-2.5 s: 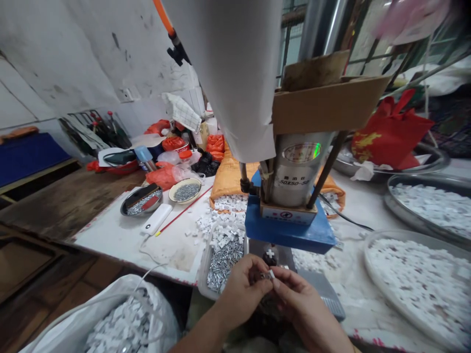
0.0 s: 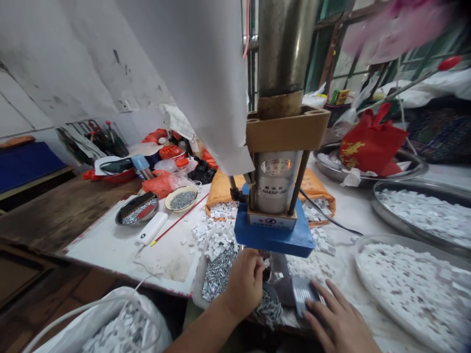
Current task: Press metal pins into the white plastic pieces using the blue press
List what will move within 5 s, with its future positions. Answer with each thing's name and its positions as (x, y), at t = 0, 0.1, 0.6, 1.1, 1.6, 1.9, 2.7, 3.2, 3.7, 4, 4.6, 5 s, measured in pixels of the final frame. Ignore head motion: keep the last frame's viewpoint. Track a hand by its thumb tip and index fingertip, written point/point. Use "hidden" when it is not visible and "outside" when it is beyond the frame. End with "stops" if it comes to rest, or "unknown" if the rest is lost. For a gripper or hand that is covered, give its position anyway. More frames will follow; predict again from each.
white plastic piece: hidden hidden hidden hidden hidden hidden hidden hidden hidden (218, 267) (258, 284) (264, 286)
left hand: (257, 265)/(263, 269) (258, 267)/(264, 268) (251, 253)/(258, 253) (227, 272)/(233, 271) (230, 283)/(232, 286) (224, 266)/(231, 267) (255, 288)/(258, 287) (239, 273)/(245, 276) (223, 250)/(227, 252) (225, 260)/(229, 265) (258, 293)/(260, 283) (259, 294)/(267, 283)
right hand: (303, 312)/(303, 305) (299, 297)/(300, 295) (260, 257)/(256, 261) (260, 256)/(259, 265) (271, 272)/(270, 273) (268, 280)/(268, 285) (255, 292)/(258, 297) (256, 281)/(254, 293) (261, 281)/(260, 286) (257, 278)/(254, 281) (260, 287)/(257, 287) (264, 279)/(261, 285)

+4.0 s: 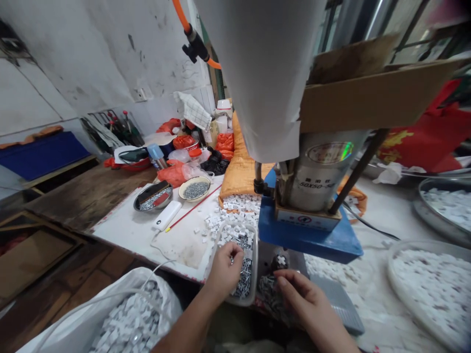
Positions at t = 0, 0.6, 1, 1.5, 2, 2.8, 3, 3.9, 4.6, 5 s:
white plastic piece: (233, 260) (276, 283) (282, 285) (275, 255) (281, 255) hidden hidden hidden (274, 252) hidden
left hand: (240, 254)/(244, 259) (276, 292)/(279, 282) (277, 293)/(287, 282) (272, 261)/(277, 261) (275, 257)/(283, 259) (278, 262)/(289, 262) (276, 262)/(285, 263) (274, 264)/(280, 267) (264, 256)/(269, 257) (241, 275)/(245, 277)
right hand: (276, 277)/(270, 278) (280, 286)/(275, 285) (284, 278)/(279, 284) (287, 264)/(282, 259) (284, 261)/(280, 258) (305, 272)/(299, 268) (325, 303)/(324, 294) unknown

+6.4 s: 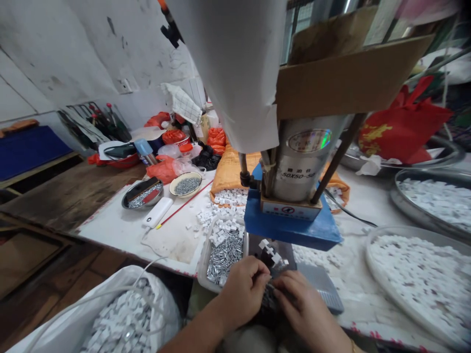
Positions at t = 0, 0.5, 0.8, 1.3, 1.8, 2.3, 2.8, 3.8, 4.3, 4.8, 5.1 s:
left hand: (264, 276)/(270, 281) (264, 279)/(272, 279) (265, 280)/(272, 283) (265, 281)/(270, 287) (269, 288)/(275, 290) (264, 279)/(271, 281) stops
right hand: (275, 288)/(270, 292) (276, 277)/(277, 292) (274, 279)/(276, 294) (274, 281)/(274, 293) (277, 275)/(278, 286) (274, 280)/(275, 290) (274, 285)/(274, 292) stops

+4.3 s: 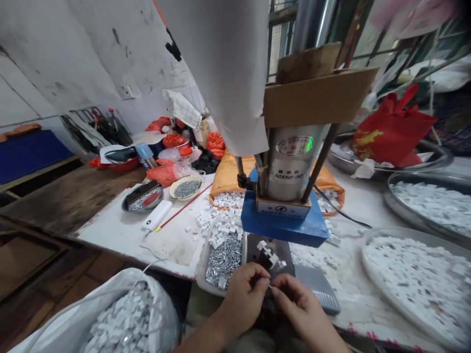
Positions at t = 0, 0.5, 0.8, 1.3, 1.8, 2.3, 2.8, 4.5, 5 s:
left hand: (263, 280)/(270, 281) (261, 278)/(267, 278) (261, 278)/(268, 279) (262, 280)/(269, 282) (264, 283)/(271, 286) (270, 287)/(276, 287) (274, 285)/(272, 283) (258, 276)/(262, 280) (279, 275)/(286, 279)

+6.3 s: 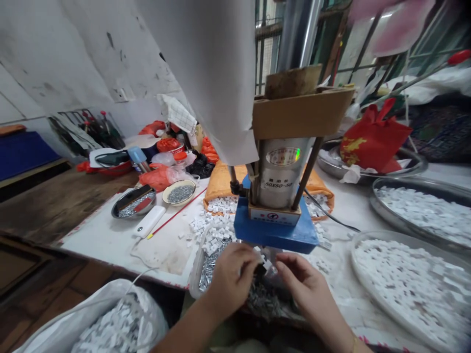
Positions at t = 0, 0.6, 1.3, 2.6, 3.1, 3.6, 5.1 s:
left hand: (255, 264)/(264, 263) (252, 246)/(258, 247) (258, 258)/(267, 259) (252, 251)/(257, 238) (231, 261)/(238, 261) (230, 278)/(231, 283) (256, 293)/(262, 291)
right hand: (272, 264)/(270, 259) (262, 255)/(258, 254) (279, 273)/(275, 264) unknown

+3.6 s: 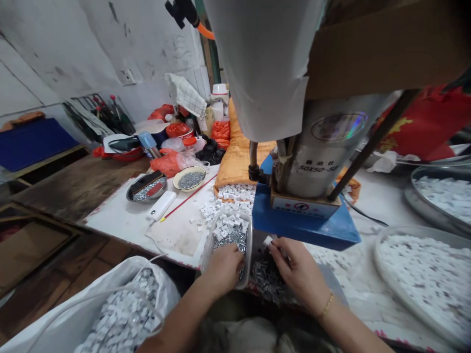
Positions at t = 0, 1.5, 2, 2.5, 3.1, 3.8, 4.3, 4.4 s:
small metal pin: hidden hidden hidden (284, 279) (276, 273) hidden hidden hidden
left hand: (240, 264)/(242, 268) (269, 281)/(275, 280) (272, 286)/(277, 285) (275, 279)/(281, 285) (268, 273)/(274, 278) (272, 274)/(276, 281) (276, 283)/(290, 278) (275, 276)/(289, 275)
right hand: (270, 246)/(268, 248) (283, 275)/(284, 264) (284, 279)/(283, 264) (306, 248)/(303, 248) (310, 234)/(306, 229) (283, 278)/(277, 268) (282, 272)/(282, 263) (284, 268)/(283, 261)

